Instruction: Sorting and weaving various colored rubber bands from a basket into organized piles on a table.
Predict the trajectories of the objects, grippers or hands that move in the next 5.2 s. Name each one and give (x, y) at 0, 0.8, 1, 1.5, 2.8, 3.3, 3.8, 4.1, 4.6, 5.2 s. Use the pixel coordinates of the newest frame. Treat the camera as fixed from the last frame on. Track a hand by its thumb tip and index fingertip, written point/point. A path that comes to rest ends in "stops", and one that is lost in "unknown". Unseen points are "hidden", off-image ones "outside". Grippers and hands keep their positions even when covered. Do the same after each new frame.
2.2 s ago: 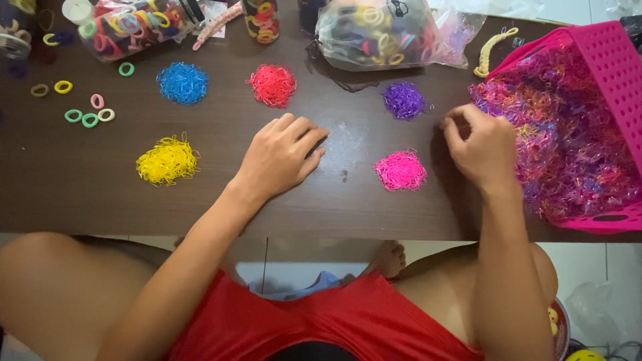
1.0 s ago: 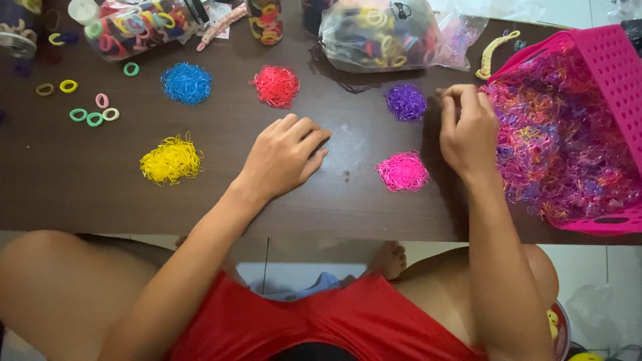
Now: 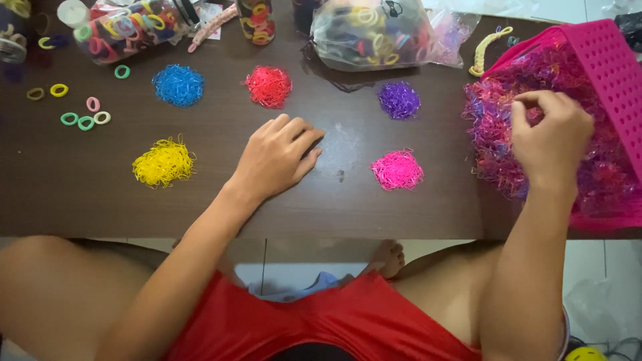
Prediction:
pink rubber band: hidden hidden (464, 117) (458, 120) (403, 135) hidden hidden hidden hidden hidden
right hand: (520, 107)/(519, 99) (473, 119)/(478, 115) (469, 119)/(471, 115) (463, 118)/(465, 106) (408, 137)/(408, 133) (475, 87)/(475, 73) (464, 110)/(459, 100) (469, 139)/(463, 127) (473, 140)/(473, 132) (469, 119)/(474, 111)

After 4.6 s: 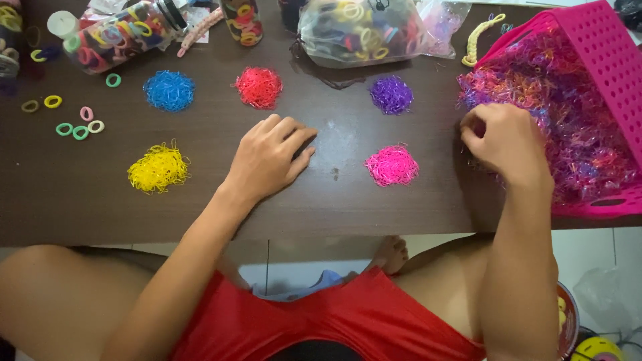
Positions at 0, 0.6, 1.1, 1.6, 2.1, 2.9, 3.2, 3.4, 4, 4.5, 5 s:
pink rubber band: hidden hidden hidden hidden hidden (446, 126) (401, 137) (402, 129) (384, 159) hidden hidden
right hand: (469, 134)/(469, 126) (465, 112)/(469, 104) (463, 104)/(474, 102) (466, 131)/(463, 124) (464, 121)/(468, 119) (451, 129)/(455, 127) (438, 138)/(433, 129) (419, 136)/(407, 128) (406, 160)/(387, 160) (504, 121)/(495, 111) (489, 118)/(493, 115)

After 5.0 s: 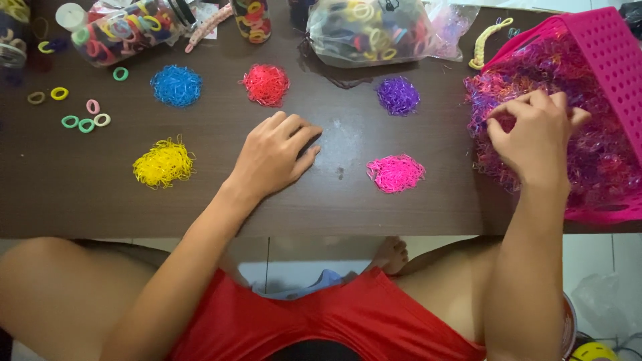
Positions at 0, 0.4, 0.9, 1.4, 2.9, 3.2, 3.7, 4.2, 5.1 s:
yellow rubber band: hidden hidden hidden hidden (493, 109) (415, 131) (347, 161) (177, 140) hidden
left hand: (316, 144)/(317, 130) (316, 144)/(317, 130) (314, 144)/(317, 131) (313, 144)/(315, 131) (313, 146)/(315, 132) (331, 158)/(333, 131) (336, 160)/(337, 154) (160, 148)/(165, 137) (279, 149)/(283, 129)
right hand: (494, 118)/(497, 115) (506, 107)/(507, 108) (514, 99)/(514, 97) (537, 99)/(535, 84) (501, 110)/(503, 101) (421, 132)/(421, 128) (374, 152)/(372, 152) (529, 105)/(524, 99) (436, 112)/(436, 110)

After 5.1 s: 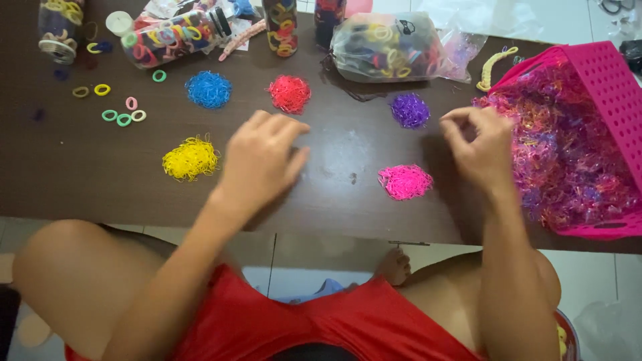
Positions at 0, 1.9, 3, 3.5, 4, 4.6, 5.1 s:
blue rubber band: (440, 120) (210, 84) hidden hidden hidden hidden hidden
red rubber band: hidden hidden (407, 151) (367, 168) (289, 92) hidden hidden
left hand: (301, 150)/(306, 131) (204, 84)/(201, 70) (360, 165)/(362, 148) (359, 161)/(361, 158) (284, 96)/(288, 87) (304, 109)/(307, 96) (303, 110)/(306, 99)

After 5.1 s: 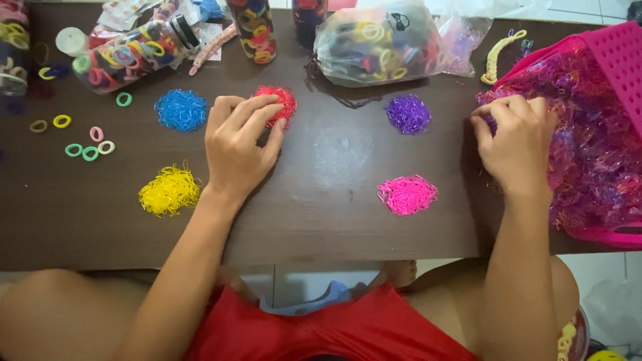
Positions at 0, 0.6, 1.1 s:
right hand: (477, 117)/(481, 113) (471, 122)/(479, 116) (459, 106)/(456, 101)

